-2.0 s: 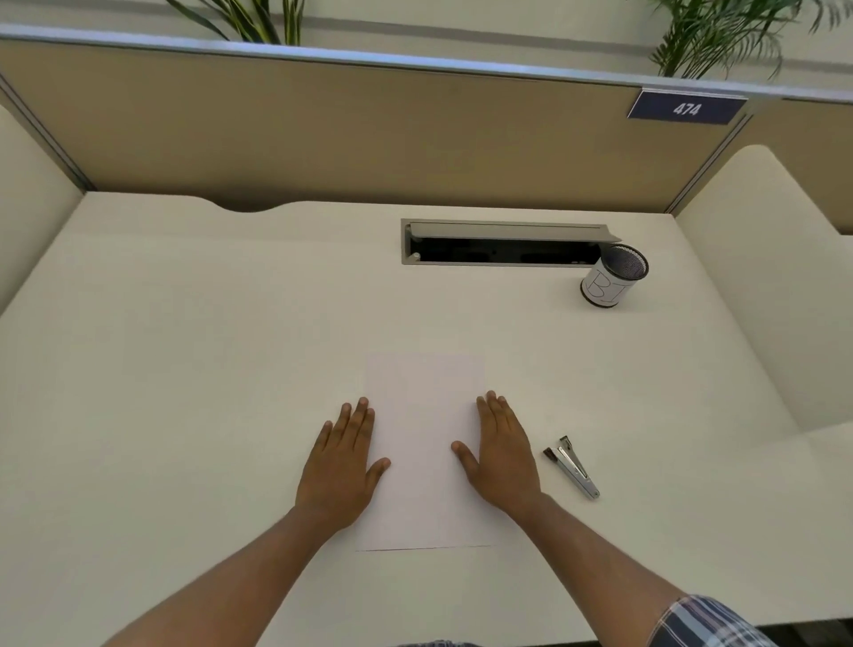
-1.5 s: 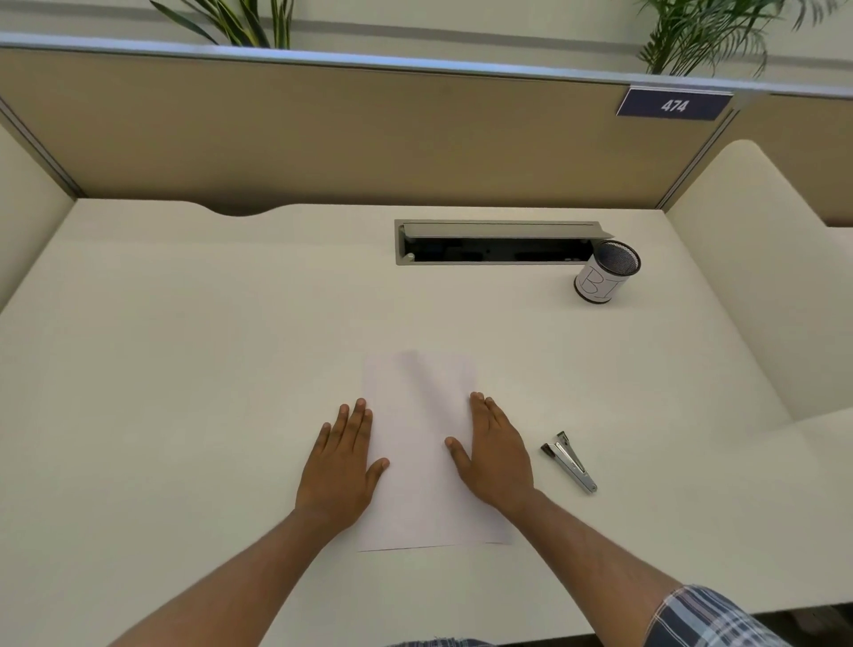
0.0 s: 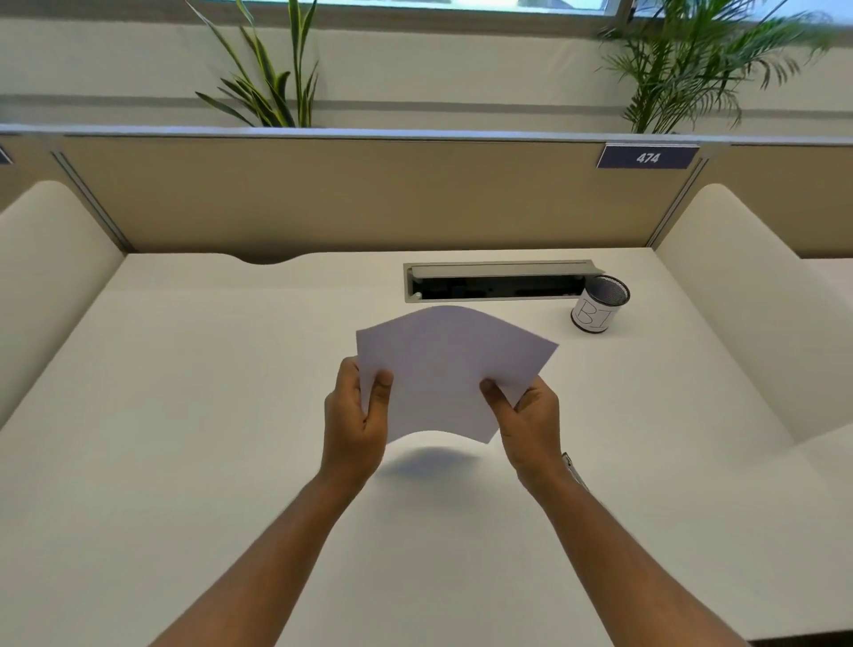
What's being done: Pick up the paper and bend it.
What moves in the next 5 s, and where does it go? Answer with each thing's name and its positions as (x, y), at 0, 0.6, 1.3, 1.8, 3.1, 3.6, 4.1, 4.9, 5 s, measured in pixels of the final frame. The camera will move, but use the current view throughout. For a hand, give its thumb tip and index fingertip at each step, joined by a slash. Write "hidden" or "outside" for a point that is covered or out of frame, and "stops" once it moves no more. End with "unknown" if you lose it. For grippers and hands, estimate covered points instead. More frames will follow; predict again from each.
white paper sheets: (441, 372) (446, 403) (423, 407) (421, 401) (431, 376) (441, 400) (442, 402) (427, 398) (422, 407)
left hand: (383, 372)/(383, 370) (400, 408)/(395, 396) (373, 371)/(329, 331) (347, 410)/(337, 401) (386, 383)/(345, 339) (387, 419)/(382, 397) (389, 424)/(389, 414) (383, 431)/(382, 413) (379, 435)/(377, 417)
right hand: (485, 382)/(491, 373) (480, 414)/(482, 417) (490, 390)/(482, 387) (492, 412)/(498, 407) (481, 383)/(481, 374) (478, 412)/(482, 405) (480, 420)/(480, 416) (524, 410)/(519, 414) (546, 430)/(545, 430)

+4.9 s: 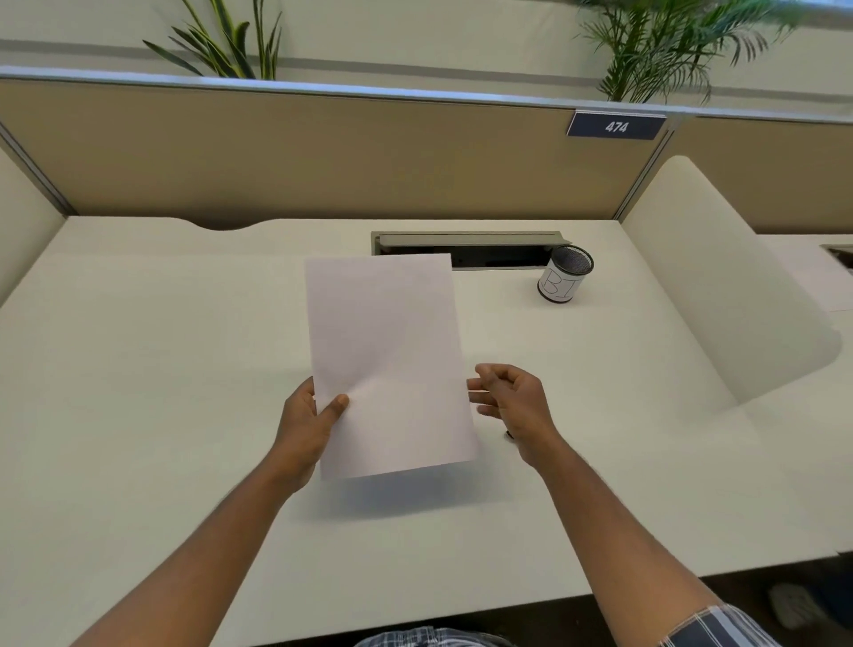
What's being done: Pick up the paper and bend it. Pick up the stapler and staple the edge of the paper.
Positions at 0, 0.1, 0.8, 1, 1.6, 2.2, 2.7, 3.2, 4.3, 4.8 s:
white paper sheets: (389, 363) (385, 372) (383, 371) (381, 358) (380, 352) (378, 349) (379, 351) (383, 349) (391, 353) (390, 353)
small metal stapler: (509, 435) (509, 435) (518, 431) (489, 442) (473, 459) (473, 447) (468, 445) (467, 447) (478, 437) (478, 432)
right hand: (485, 374)/(481, 378) (507, 393)/(507, 394) (514, 445)/(517, 438) (489, 460)/(486, 449) (469, 447)/(457, 456) (464, 445)/(460, 442) (460, 443)/(456, 442) (462, 441)/(459, 442) (467, 438)/(469, 441) (470, 433)/(469, 438)

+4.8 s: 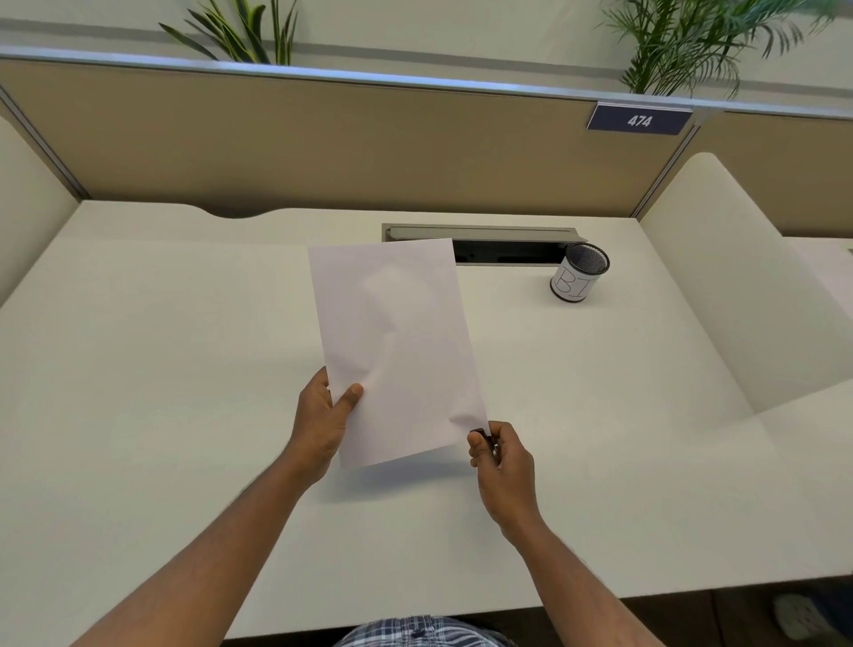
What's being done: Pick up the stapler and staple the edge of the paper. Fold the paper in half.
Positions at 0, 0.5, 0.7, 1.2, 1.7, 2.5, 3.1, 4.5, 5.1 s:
white paper sheets: (397, 350) (398, 350) (397, 350) (394, 344) (389, 344) (387, 347) (381, 343) (386, 356) (390, 375)
small metal stapler: (485, 440) (486, 438) (485, 439) (481, 437) (476, 445) (499, 447) (515, 438) (549, 448) (549, 448)
left hand: (360, 384)/(358, 366) (361, 383)/(358, 365) (360, 382)/(357, 365) (354, 380)/(350, 361) (347, 381)/(343, 362) (344, 383)/(341, 365) (341, 383)/(337, 364) (344, 384)/(343, 369) (304, 327)/(309, 331)
right hand: (475, 434)/(475, 438) (476, 434)/(475, 440) (475, 433)/(475, 440) (473, 434)/(469, 437) (470, 439)/(464, 434) (475, 448)/(495, 463) (508, 443)/(508, 433) (486, 414)/(468, 398) (462, 364)/(462, 366)

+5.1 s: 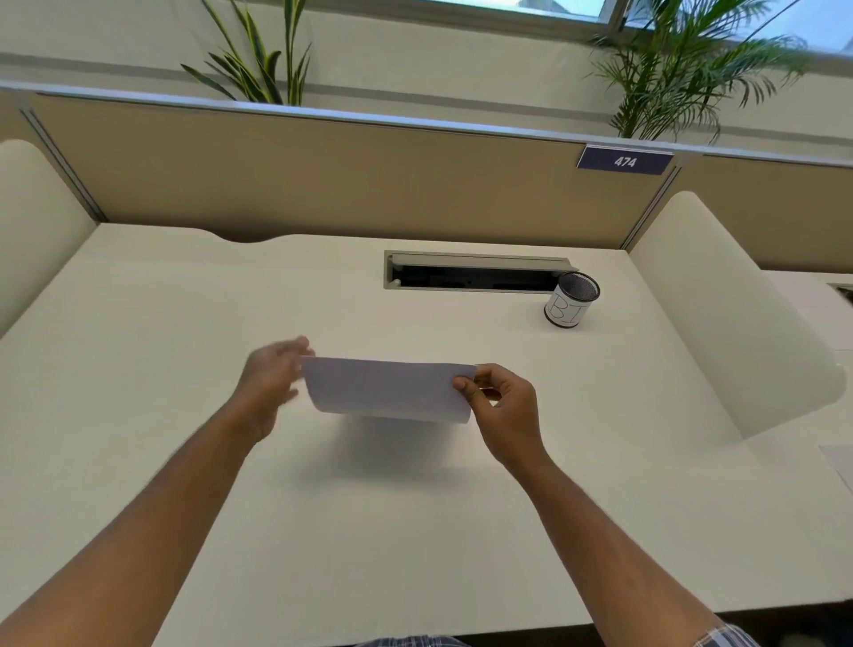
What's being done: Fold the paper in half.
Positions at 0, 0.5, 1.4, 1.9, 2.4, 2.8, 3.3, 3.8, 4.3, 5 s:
white paper sheets: (391, 391) (420, 407) (425, 424) (426, 426) (427, 426) (428, 418) (424, 422) (440, 408) (427, 428) (408, 435)
left hand: (310, 344)/(315, 348) (424, 347)/(423, 341) (432, 357)/(433, 357) (437, 362)/(434, 363) (436, 359)/(434, 359) (433, 355)/(430, 355) (437, 359)/(434, 362) (449, 369)/(445, 352) (414, 339)/(418, 336) (417, 338)/(417, 330)
right hand: (459, 381)/(459, 382) (445, 378)/(446, 370) (452, 371)/(442, 377) (450, 374)/(448, 375) (449, 372)/(447, 369) (453, 374)/(448, 366) (451, 371)/(444, 374) (456, 361)/(460, 352) (440, 362)/(436, 347) (444, 341)/(441, 336)

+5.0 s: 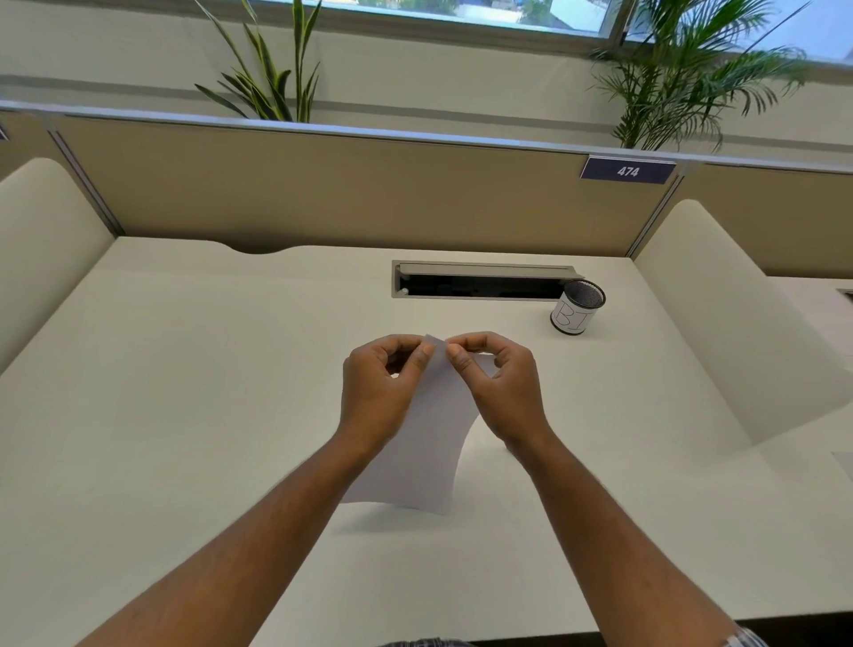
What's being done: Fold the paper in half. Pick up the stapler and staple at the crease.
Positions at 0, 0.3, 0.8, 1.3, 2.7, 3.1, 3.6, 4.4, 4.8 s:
white paper sheets: (420, 438) (419, 435) (410, 456) (411, 456) (418, 469) (419, 467) (425, 457) (420, 458) (423, 469)
small metal stapler: (537, 458) (535, 455) (531, 452) (521, 439) (442, 400) (444, 401) (446, 400) (442, 386) (444, 380)
left hand: (428, 343)/(428, 335) (404, 347)/(407, 349) (394, 363)/(395, 366) (394, 364)/(395, 366) (425, 372)/(432, 368) (423, 373)/(433, 364) (429, 374)/(437, 362) (429, 376)/(436, 365) (434, 381)/(440, 370)
right hand: (453, 346)/(451, 341) (504, 378)/(505, 364) (530, 476)/(547, 463) (518, 433)/(529, 432) (451, 386)/(437, 397) (450, 382)/(439, 395) (457, 386)/(440, 388) (446, 382)/(439, 374) (448, 381)/(443, 374)

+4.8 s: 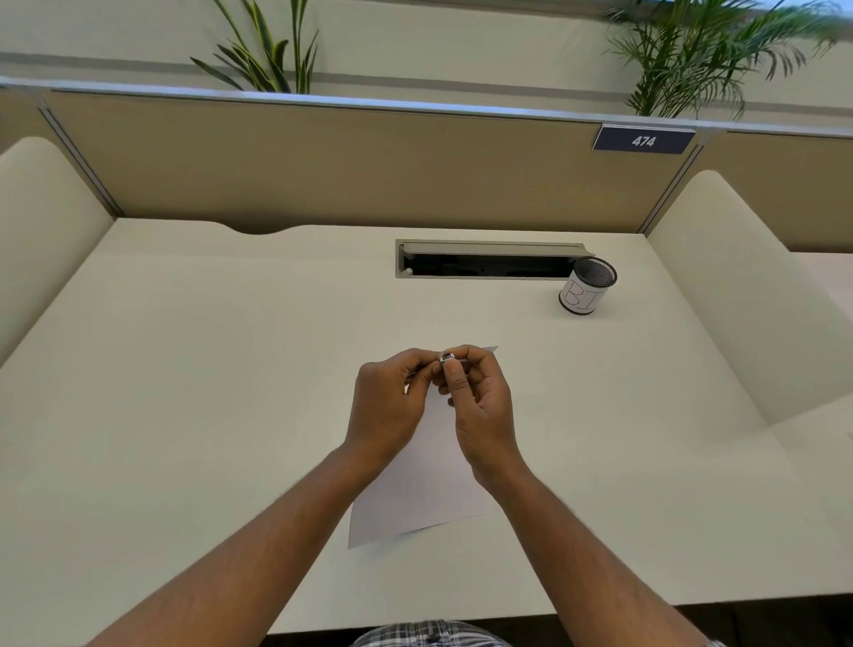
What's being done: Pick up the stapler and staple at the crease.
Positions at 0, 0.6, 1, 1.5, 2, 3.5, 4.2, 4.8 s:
white paper sheets: (426, 454) (423, 447) (423, 446) (420, 439) (428, 445) (424, 454) (419, 436) (421, 444)
small metal stapler: (448, 363) (457, 369) (458, 367) (461, 377) (446, 362) hidden (517, 426) hidden
left hand: (437, 365)/(444, 352) (438, 354)/(442, 345) (439, 348)/(441, 341) (418, 342)/(419, 340) (435, 351)/(440, 344) (443, 357)/(443, 350) (410, 351)/(409, 344) (412, 356)/(410, 351)
right hand: (452, 364)/(446, 357) (449, 362)/(446, 346) (449, 358)/(447, 344) (466, 356)/(456, 348) (447, 362)/(445, 356) (452, 352)/(446, 360) (501, 376)/(497, 398) (553, 389)/(564, 412)

